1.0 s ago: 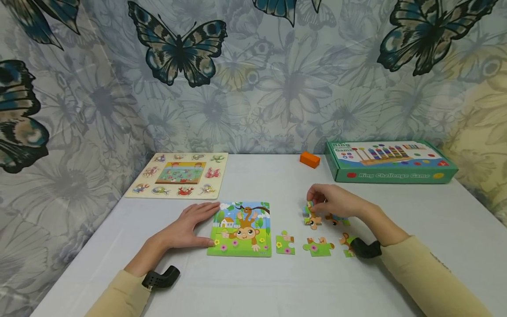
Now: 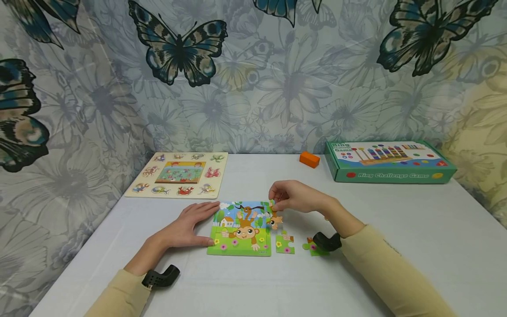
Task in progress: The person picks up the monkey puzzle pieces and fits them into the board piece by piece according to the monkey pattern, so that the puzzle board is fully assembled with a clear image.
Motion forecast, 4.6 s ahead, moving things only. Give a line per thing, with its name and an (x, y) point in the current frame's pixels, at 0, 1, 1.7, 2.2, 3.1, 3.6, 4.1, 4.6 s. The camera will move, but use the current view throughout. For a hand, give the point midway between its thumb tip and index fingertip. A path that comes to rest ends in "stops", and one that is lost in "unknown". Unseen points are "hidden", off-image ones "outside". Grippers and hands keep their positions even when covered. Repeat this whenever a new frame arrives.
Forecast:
puzzle piece with monkey face and body: (274, 218) (246, 226) (243, 225) stops
right hand: (279, 206) (250, 213) (247, 217) (246, 223) (246, 231) (244, 229) (244, 229) (253, 214)

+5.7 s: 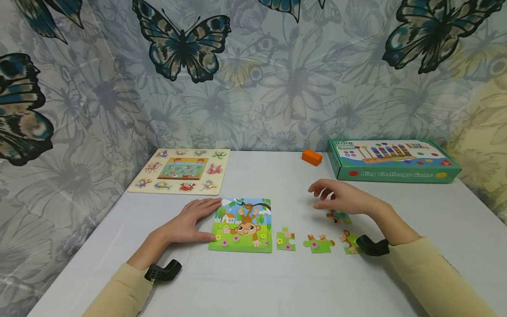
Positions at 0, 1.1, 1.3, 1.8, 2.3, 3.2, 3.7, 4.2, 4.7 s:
puzzle piece with monkey eye and blue sky: (339, 217) (339, 217) (339, 215) (340, 215) (340, 215) (331, 212) (315, 209) (291, 207) (269, 214)
right hand: (318, 201) (342, 215) (342, 216) (342, 217) (343, 214) (336, 209) (321, 206) (297, 204) (275, 210)

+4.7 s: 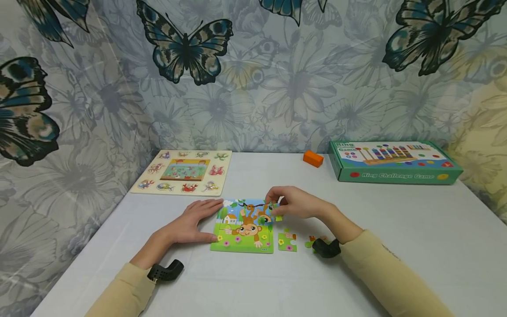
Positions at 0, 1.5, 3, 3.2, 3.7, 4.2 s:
puzzle piece with monkey eye and blue sky: (270, 215) (262, 222) stops
right hand: (276, 210) (265, 227) (263, 227) (263, 224) (273, 212) (287, 220)

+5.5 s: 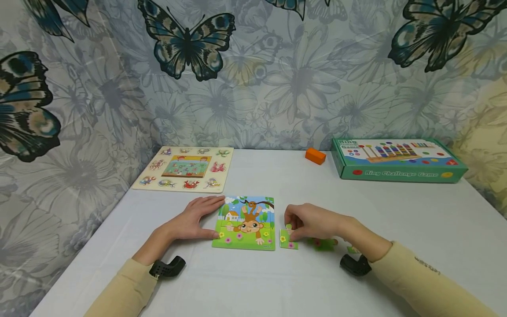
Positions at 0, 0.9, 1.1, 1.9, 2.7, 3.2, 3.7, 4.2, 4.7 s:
green corner puzzle piece with two flowers: (288, 239) (273, 228) (264, 226) (231, 230) (226, 234) stops
right hand: (295, 233) (282, 217) (273, 216) (238, 219) (233, 230) (230, 236) (230, 238) (232, 234) (248, 222)

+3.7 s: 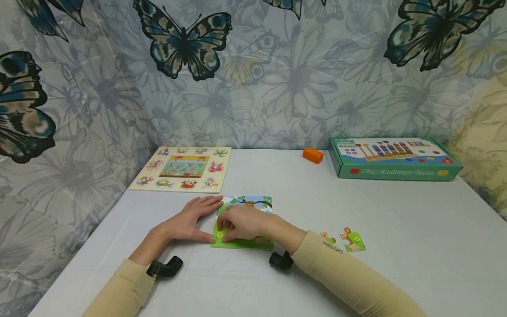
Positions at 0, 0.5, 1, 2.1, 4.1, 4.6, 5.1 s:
green edge puzzle piece with pink flower: (327, 238) (327, 238) (327, 238) (327, 238) (320, 242) (320, 241) (310, 238)
right hand: (228, 238) (230, 234) (246, 221) (307, 220) (324, 242) (326, 235) (318, 231)

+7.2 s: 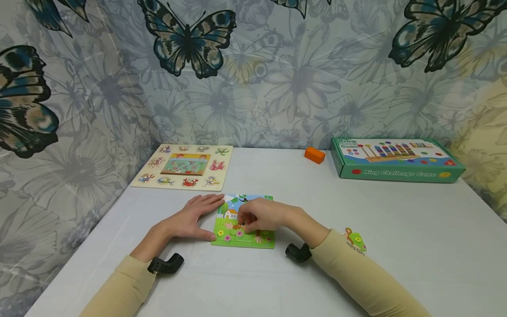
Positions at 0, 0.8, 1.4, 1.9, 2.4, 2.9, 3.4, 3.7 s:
right hand: (249, 230) (247, 237) (245, 237) (256, 216) (286, 204) (323, 211) (349, 225) (357, 232)

